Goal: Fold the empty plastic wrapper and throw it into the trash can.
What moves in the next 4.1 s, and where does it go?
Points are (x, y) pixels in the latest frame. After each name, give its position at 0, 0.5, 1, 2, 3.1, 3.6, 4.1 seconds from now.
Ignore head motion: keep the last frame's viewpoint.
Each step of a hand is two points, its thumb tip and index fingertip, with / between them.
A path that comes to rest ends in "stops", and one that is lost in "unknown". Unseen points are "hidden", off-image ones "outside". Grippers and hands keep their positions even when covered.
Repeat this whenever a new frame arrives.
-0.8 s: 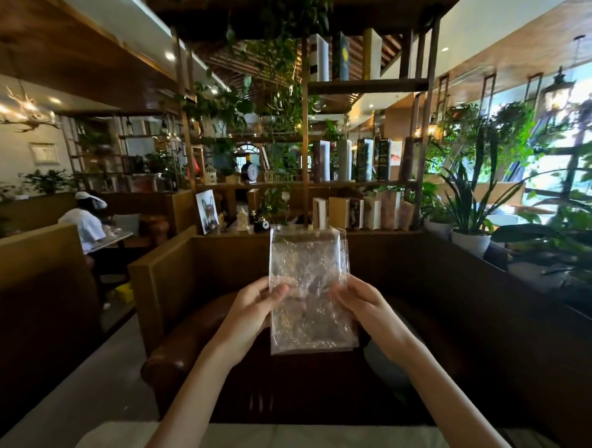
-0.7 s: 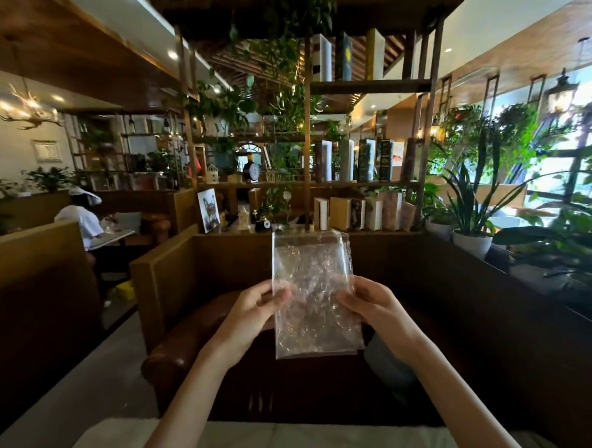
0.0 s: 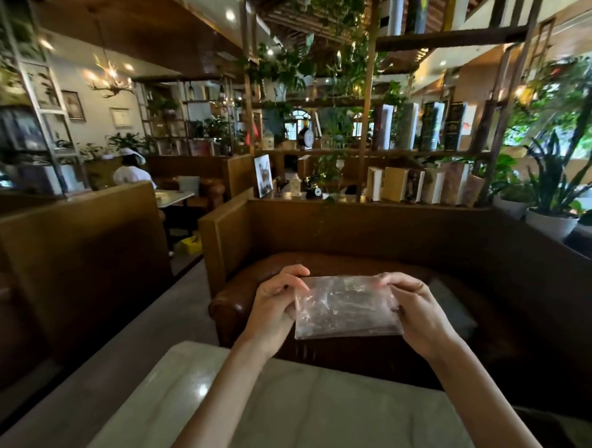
clear plastic wrapper: (348, 307) (295, 359) (280, 356) (322, 405) outside outside outside
left hand: (308, 292)/(307, 294) (288, 336)/(299, 314) (282, 355)/(276, 354) (312, 422)/(309, 401) outside outside outside
right hand: (378, 287)/(376, 288) (323, 315)/(319, 324) (287, 367)/(283, 354) (341, 405)/(327, 395) outside outside outside

